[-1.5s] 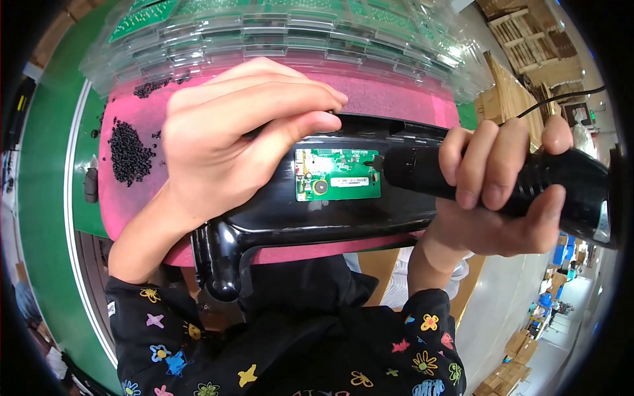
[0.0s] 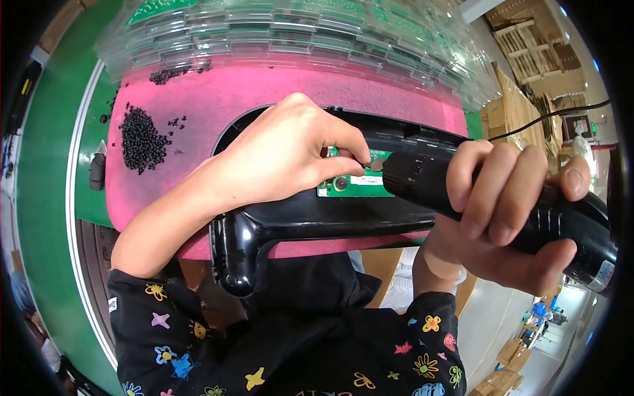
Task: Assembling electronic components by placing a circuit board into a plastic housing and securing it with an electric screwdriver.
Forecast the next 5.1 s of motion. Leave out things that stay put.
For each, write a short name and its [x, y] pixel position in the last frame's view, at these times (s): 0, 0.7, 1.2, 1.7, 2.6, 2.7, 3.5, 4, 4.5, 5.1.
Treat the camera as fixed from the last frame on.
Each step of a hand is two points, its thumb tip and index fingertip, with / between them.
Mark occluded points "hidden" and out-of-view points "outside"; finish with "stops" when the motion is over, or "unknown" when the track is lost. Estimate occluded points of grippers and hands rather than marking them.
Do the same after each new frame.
black electric screwdriver: [490, 200] [465, 149] [452, 105] [468, 161] [463, 185] [457, 193] [488, 195] [500, 196] [490, 186] [463, 144]
left hand: [345, 164]/[352, 154] [340, 105]/[322, 107] [313, 134]/[316, 123] [321, 158]/[322, 144] [355, 134]/[325, 134] [354, 134]/[330, 132] [343, 175]/[343, 159] [360, 208]/[361, 118] [326, 119]/[337, 98] [319, 124]/[320, 102]
right hand: [565, 285]/[583, 184] [469, 139]/[442, 82] [398, 105]/[382, 62] [501, 174]/[478, 102] [434, 231]/[416, 149] [406, 256]/[401, 160] [533, 273]/[527, 168] [525, 214]/[504, 152] [503, 193]/[476, 148] [500, 112]/[484, 107]

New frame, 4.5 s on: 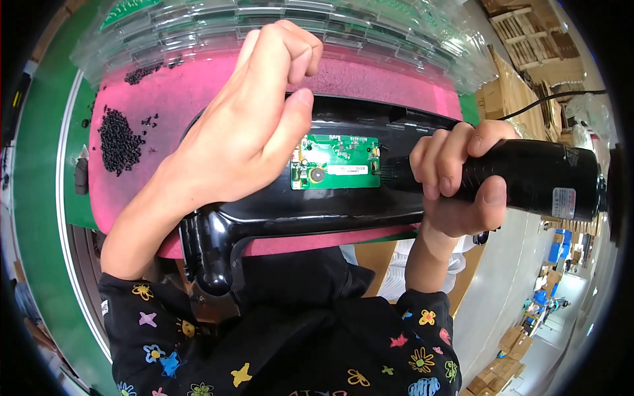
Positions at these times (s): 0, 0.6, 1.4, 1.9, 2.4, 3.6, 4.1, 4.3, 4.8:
black electric screwdriver: [490, 175] [461, 130] [450, 80] stops
black plastic housing: [337, 183] [340, 186] [380, 179] [384, 171] [45, 53] hidden hidden hidden hidden
green circuit board: [336, 161] [338, 169] [338, 175] [347, 163] [35, 110] hidden hidden hidden hidden
black plastic housing: hidden hidden hidden hidden hidden [447, 334] [390, 306] [387, 325] [427, 298]
left hand: [298, 104]/[306, 79] [296, 111]/[295, 86] [278, 132]/[279, 120] [287, 102]/[274, 94] [29, 195]/[26, 179] [38, 101]/[54, 79] unknown
right hand: [505, 187]/[473, 132] [501, 93]/[482, 88] unknown

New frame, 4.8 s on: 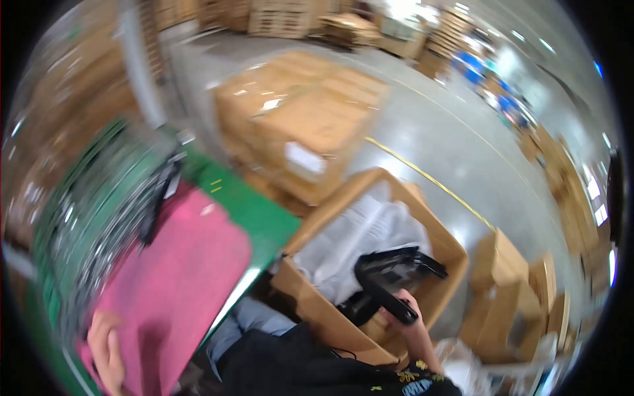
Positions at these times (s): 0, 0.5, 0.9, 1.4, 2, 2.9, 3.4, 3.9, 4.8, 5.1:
black plastic housing: [388, 279] [214, 303] [176, 317] [177, 309] [187, 311] stops
green circuit board: hidden [69, 190] [69, 190] [69, 190] [81, 272] [167, 330] [162, 315] stops
left hand: [115, 331]/[121, 323] [174, 312]/[157, 287] [147, 307]/[141, 310] [142, 308]/[138, 309] [87, 305]/[53, 286] [166, 357]/[145, 328] [167, 347]/[143, 319] [166, 347]/[143, 319] [110, 347]/[102, 341] [105, 340]/[102, 336]
right hand: [384, 309]/[390, 306] [231, 366]/[225, 350] [212, 370]/[198, 364] [74, 229]/[73, 213] [76, 258]/[67, 264] [203, 328]/[172, 300] [195, 306]/[168, 285] [196, 306]/[169, 286] [199, 163]/[185, 135] [184, 156]/[186, 134]

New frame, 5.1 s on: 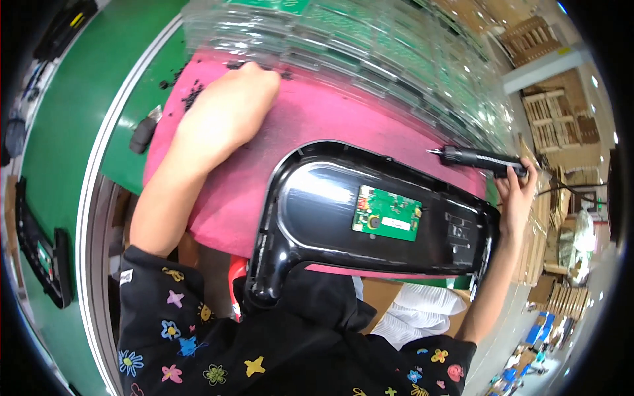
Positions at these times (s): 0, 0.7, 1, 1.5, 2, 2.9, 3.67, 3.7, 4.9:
black electric screwdriver: [482, 160] [497, 177] [506, 195] [527, 226] [529, 239] [512, 219] [503, 210] [504, 210] [508, 214]
small black screw: hidden [335, 127] [371, 154] [380, 182] [406, 200] hidden hidden hidden hidden
left hand: [253, 106]/[257, 99] [327, 133]/[330, 121] [364, 164]/[373, 151] [366, 186]/[374, 172] [372, 189]/[376, 176] [350, 225]/[358, 212] [336, 228]/[350, 219] [336, 228]/[351, 219] [339, 222]/[340, 212]
right hand: [511, 168]/[523, 161] [538, 179]/[519, 137] [555, 216]/[542, 154] [563, 282]/[568, 190] [555, 304]/[572, 205] [526, 228]/[512, 188] [529, 246]/[518, 194] [529, 246]/[518, 194] [507, 211]/[498, 175]

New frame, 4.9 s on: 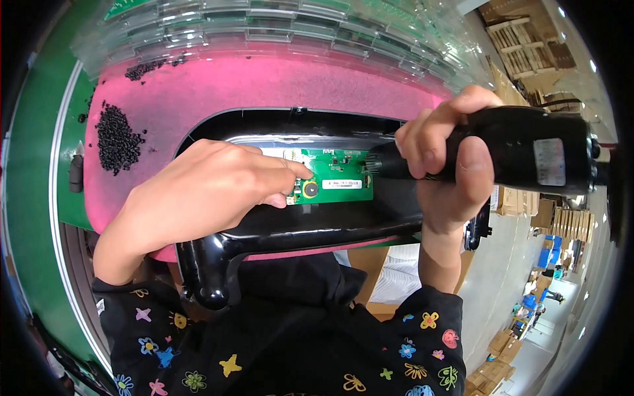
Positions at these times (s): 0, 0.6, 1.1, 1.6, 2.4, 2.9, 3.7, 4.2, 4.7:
black electric screwdriver: [480, 150] [483, 230] [471, 181] [446, 139] [450, 186] [440, 194] [424, 218] [429, 221] [461, 232]
left hand: [271, 198]/[267, 187] [300, 192]/[303, 174] [294, 166]/[293, 150] [272, 145]/[277, 136] [290, 178]/[288, 161] [293, 163]/[296, 146] [291, 175]/[275, 158] [283, 198]/[273, 177] [301, 217]/[292, 190]
right hand: [479, 146]/[455, 93] [559, 359]/[604, 238] [566, 277]/[543, 118] [406, 141]/[381, 73] [541, 283]/[521, 155] [432, 298]/[400, 151] [362, 338]/[339, 250] [396, 360]/[363, 215] [520, 322]/[532, 228]

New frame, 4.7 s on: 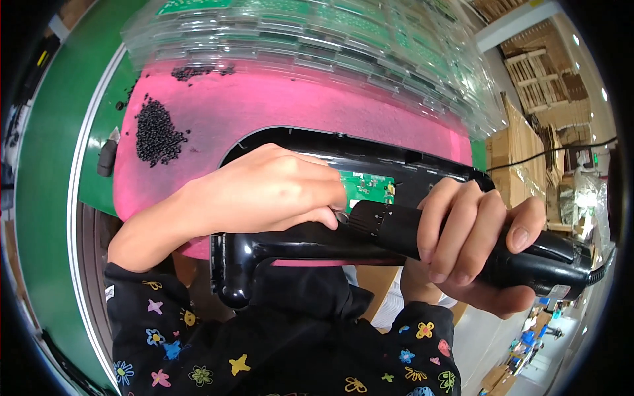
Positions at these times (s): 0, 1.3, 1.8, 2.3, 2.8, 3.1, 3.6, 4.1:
black electric screwdriver: [471, 246] [488, 220] [469, 151] [446, 120] stops
black plastic housing: [352, 206] [352, 206] [361, 224] [421, 231] [71, 149] [66, 150] [57, 151] hidden
green circuit board: [362, 192] [362, 192] [358, 221] [352, 242] [32, 155] [28, 165] [19, 189] hidden
housing in white foam sleeve: hidden hidden hidden hidden [499, 296] [499, 296] [422, 270] [452, 301]
left hand: [332, 229]/[327, 203] [298, 137]/[309, 118] [299, 168]/[292, 155] [215, 214]/[222, 189] [31, 231]/[31, 216] [462, 309]/[435, 192] [52, 141]/[46, 121] [348, 274]/[368, 284]
right hand: [519, 315]/[525, 235] [498, 266]/[469, 188] [507, 161]/[497, 155] [491, 286]/[451, 302] [452, 249]/[423, 270] [473, 275]/[462, 271] [396, 277]/[391, 282] [475, 312]/[475, 298]

